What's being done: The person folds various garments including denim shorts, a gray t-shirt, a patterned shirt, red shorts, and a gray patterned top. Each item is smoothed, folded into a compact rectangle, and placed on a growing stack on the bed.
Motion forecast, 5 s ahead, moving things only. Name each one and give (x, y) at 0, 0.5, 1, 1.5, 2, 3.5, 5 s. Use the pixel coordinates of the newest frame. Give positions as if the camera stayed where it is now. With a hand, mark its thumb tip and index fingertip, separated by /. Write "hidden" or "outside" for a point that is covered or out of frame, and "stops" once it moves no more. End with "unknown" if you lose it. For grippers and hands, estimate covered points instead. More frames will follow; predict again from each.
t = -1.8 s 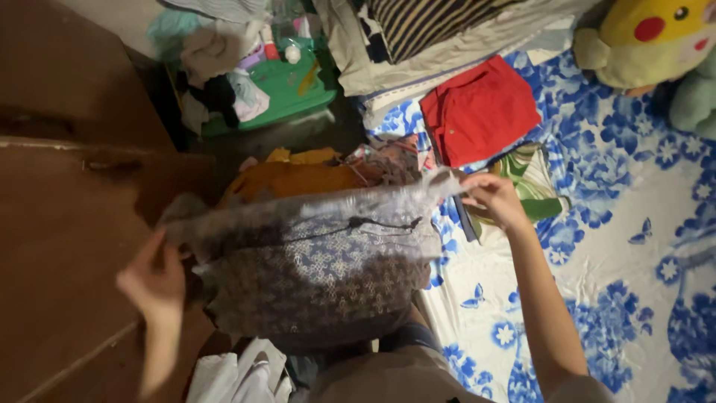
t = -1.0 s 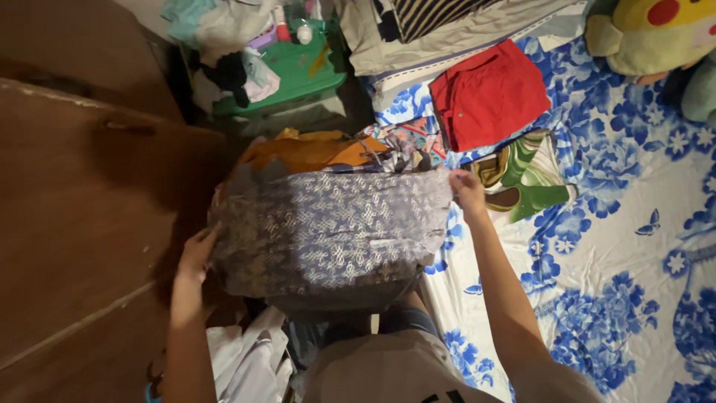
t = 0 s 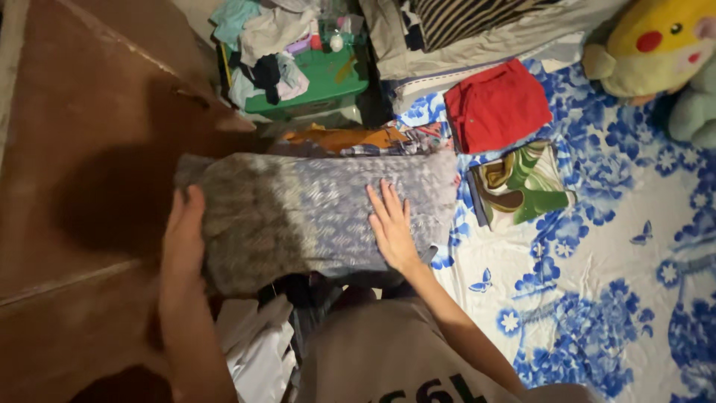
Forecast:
gray patterned top: (313, 218) (252, 263) (354, 226) (354, 226) (351, 223) (535, 263) (527, 183)
left hand: (189, 190)/(198, 183) (113, 288)/(114, 265) (422, 217)/(394, 180) (298, 263)/(290, 260) (304, 271)/(302, 260) (522, 257)/(518, 240) (511, 224)/(514, 212)
right hand: (369, 219)/(369, 190) (313, 283)/(305, 247) (426, 195)/(405, 188) (439, 201)/(445, 178) (440, 233)/(436, 199) (544, 269)/(530, 257) (568, 232)/(557, 227)

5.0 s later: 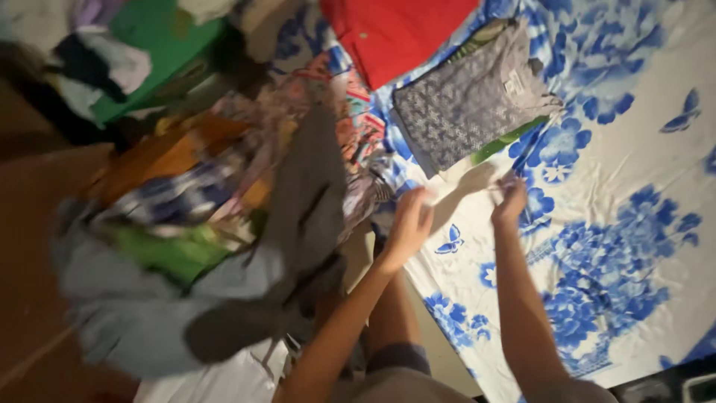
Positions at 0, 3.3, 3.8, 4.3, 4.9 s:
gray elastic-waist pants: (218, 293) hidden outside outside (149, 398)

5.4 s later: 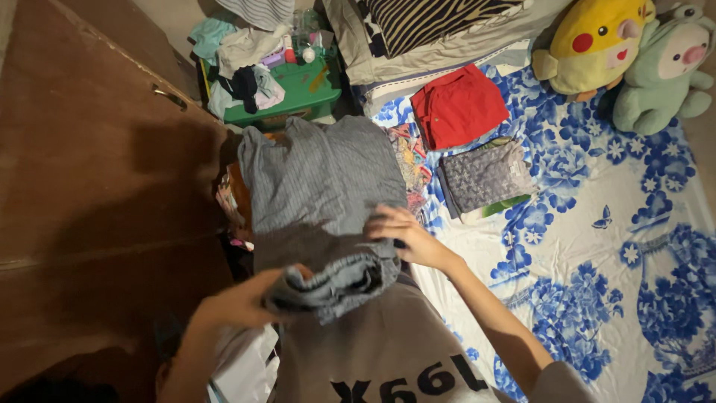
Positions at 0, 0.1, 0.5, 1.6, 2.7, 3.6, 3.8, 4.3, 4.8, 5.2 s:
gray elastic-waist pants: (324, 213) (323, 202) (326, 191) (315, 213) (314, 249) (297, 248) (302, 250) (320, 196) (327, 198) (324, 209)
left hand: (287, 316)/(300, 287) (273, 260)/(273, 242) (271, 234)/(272, 233) (335, 287)/(344, 260) (364, 371)/(378, 341) (356, 393)/(360, 364) (360, 370)/(369, 334) (322, 123)/(313, 102) (291, 233)/(283, 238) (285, 259)/(279, 262)
right hand: (401, 251)/(381, 231) (395, 238)/(385, 228) (380, 227)/(384, 214) (399, 211)/(391, 209) (310, 139)/(330, 140) (303, 233)/(280, 218) (322, 261)/(298, 248) (369, 187)/(361, 183) (363, 191)/(367, 173) (372, 192)/(389, 167)

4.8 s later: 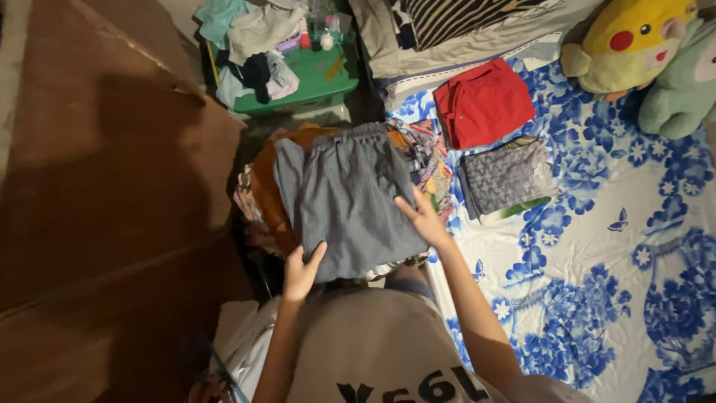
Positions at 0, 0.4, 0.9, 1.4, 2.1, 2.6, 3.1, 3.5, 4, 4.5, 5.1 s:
gray elastic-waist pants: (352, 201) (351, 214) (342, 196) (461, 85) (520, 79) (508, 110) stops
green and white swirl shorts: hidden hidden hidden (402, 214) (407, 225) (407, 224) (386, 238) (420, 212) (435, 198) (441, 210) (535, 162)
light blue denim shorts: hidden hidden hidden (338, 232) (342, 223) (345, 217) (331, 232) (341, 220) (354, 194) stops
left hand: (318, 241)/(309, 244) (313, 269)/(306, 271) (283, 229)/(292, 229) (414, 204)/(401, 183) (396, 223)/(386, 205) (392, 211)/(379, 194) (338, 253)/(313, 244) (320, 237)/(307, 231) (432, 253)/(420, 206) (413, 155)/(435, 154) (494, 112)/(462, 58)
right hand: (395, 200)/(398, 179) (404, 201)/(422, 174) (363, 260)/(345, 229) (525, 101)/(503, 103) (476, 121)/(476, 114) (436, 186)/(434, 179) (420, 219)/(422, 216) (469, 176)/(462, 179) (464, 178)/(451, 171) (473, 209)/(482, 186) (586, 176)/(580, 159)

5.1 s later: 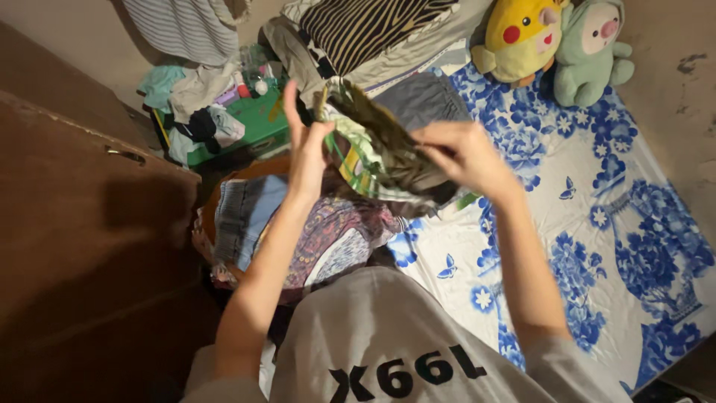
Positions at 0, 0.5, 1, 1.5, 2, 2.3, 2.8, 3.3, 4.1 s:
green and white swirl shorts: (378, 151) (432, 144) (370, 70) (312, 73) (357, 68) (341, 64) (322, 96) (286, 109) (292, 168)
left hand: (329, 119)/(295, 82) (412, 149)/(388, 95) (308, 14)/outside outside outside/(196, 2) outside (343, 0)/outside (230, 38)/outside (232, 247)/(236, 198)
right hand: (420, 152)/(408, 139) (433, 47)/(418, 25) (432, 55)/(437, 18) (439, 73)/(406, 63) outside outside outside (366, 97)/(339, 49) (362, 184)/(335, 159)

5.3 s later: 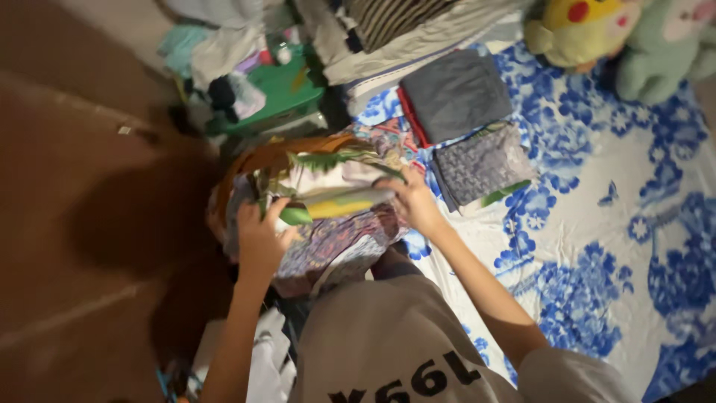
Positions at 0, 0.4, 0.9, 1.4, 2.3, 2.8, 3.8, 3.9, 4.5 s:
green and white swirl shorts: (327, 188) (423, 128) (465, 57) (464, 92) stops
pink and purple patterned garment: (336, 244) (336, 244) (336, 244) (336, 244) (341, 214) (346, 209) (348, 59) (348, 38) (317, 23)
left hand: (296, 228)/(287, 197) (385, 122)/(386, 100) (430, 91)/(437, 70) (405, 168)/(405, 161) (295, 242)/(276, 233) (293, 211)/(286, 208) (31, 19)/outside outside outside
right hand: (396, 199)/(378, 183) (489, 114)/(483, 102) (515, 65)/(509, 56) (447, 176)/(440, 168) (349, 257)/(340, 250) (367, 254)/(363, 243) (618, 14)/(618, 1) outside outside

